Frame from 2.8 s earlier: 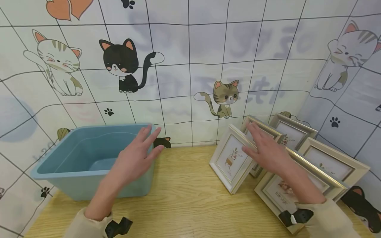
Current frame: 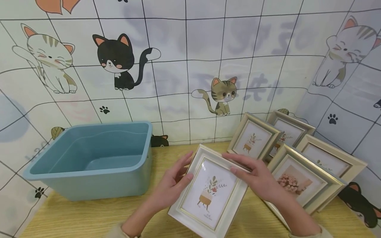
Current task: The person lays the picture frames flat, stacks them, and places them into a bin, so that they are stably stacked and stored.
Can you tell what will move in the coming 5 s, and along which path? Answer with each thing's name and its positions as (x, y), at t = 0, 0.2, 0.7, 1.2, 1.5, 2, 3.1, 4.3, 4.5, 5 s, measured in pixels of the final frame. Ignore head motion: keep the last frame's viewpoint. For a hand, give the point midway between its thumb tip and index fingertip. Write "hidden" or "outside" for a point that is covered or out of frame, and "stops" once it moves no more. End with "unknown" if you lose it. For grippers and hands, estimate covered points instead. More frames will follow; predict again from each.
white picture frame with plant print: (209, 194) (207, 195) (206, 196) (205, 199) (204, 199) (207, 191) (199, 195) stops
left hand: (196, 163) (197, 164) (197, 166) (197, 170) (195, 172) (190, 176) (181, 174) (187, 174) stops
right hand: (229, 162) (228, 163) (229, 164) (229, 166) (229, 167) (234, 165) (230, 186) (230, 197) stops

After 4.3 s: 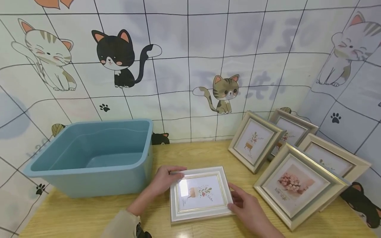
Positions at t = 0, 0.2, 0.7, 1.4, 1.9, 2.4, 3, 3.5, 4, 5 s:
gold picture frame with pink flower photo: (296, 184) (296, 184) (296, 184) (296, 184) (296, 184) (296, 184) (296, 184) (296, 184) (295, 184) (286, 187)
right hand: (231, 195) (230, 196) (230, 196) (230, 199) (231, 197) (240, 189) (298, 168) (326, 157) (313, 165) (312, 165)

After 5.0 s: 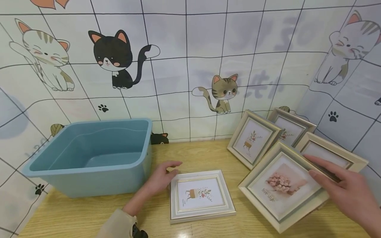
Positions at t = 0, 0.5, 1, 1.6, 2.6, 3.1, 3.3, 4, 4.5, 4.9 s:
gold picture frame with pink flower photo: (284, 186) (250, 185) (224, 198) (219, 204) (223, 205) (225, 203) (227, 198) (225, 192) (211, 191) (202, 189)
left hand: (183, 167) (200, 164) (210, 171) (213, 172) (216, 178) (214, 181) (212, 182) (201, 179) (189, 173) (184, 168)
right hand: (310, 163) (279, 164) (252, 172) (246, 176) (252, 177) (253, 174) (254, 172) (256, 172) (243, 180) (234, 185)

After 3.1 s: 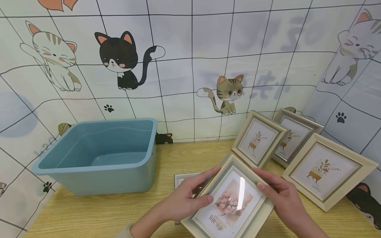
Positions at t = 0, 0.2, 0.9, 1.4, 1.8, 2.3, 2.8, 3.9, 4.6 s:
gold picture frame with pink flower photo: (230, 204) (232, 200) (230, 193) (215, 192) (207, 189) stops
left hand: (219, 182) (217, 183) (205, 180) (193, 174) (189, 168) (190, 168) stops
right hand: (258, 176) (259, 174) (261, 174) (248, 181) (239, 186) (236, 191) (234, 193) stops

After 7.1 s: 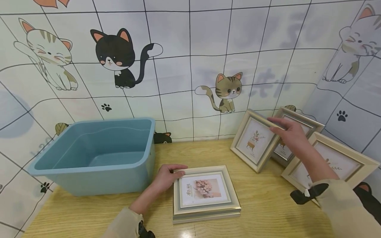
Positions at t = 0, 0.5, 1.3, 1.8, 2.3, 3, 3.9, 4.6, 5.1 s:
gold picture frame with plant print: (255, 141) (252, 145) (249, 144) (235, 159) (222, 175) (216, 180) (218, 183) (220, 182) (221, 172)
left hand: (188, 171) (188, 170) (184, 161) (192, 156) (201, 158) (204, 159) (205, 162) (206, 164) (199, 164)
right hand: (272, 121) (271, 124) (274, 124) (264, 138) (251, 151) (246, 154) (250, 157) (253, 158) (256, 154)

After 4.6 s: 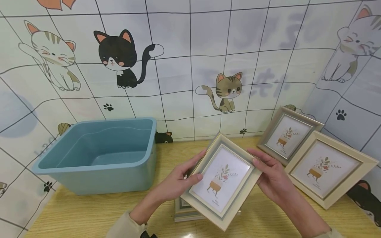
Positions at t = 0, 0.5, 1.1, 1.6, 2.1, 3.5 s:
gold picture frame with plant print: (221, 180) (222, 170) (213, 171) (205, 174) (205, 178) (204, 183)
left hand: (207, 162) (200, 162) (191, 158) (186, 155) (187, 158) (187, 164)
right hand: (253, 156) (256, 152) (247, 160) (239, 172) (237, 180) (236, 188)

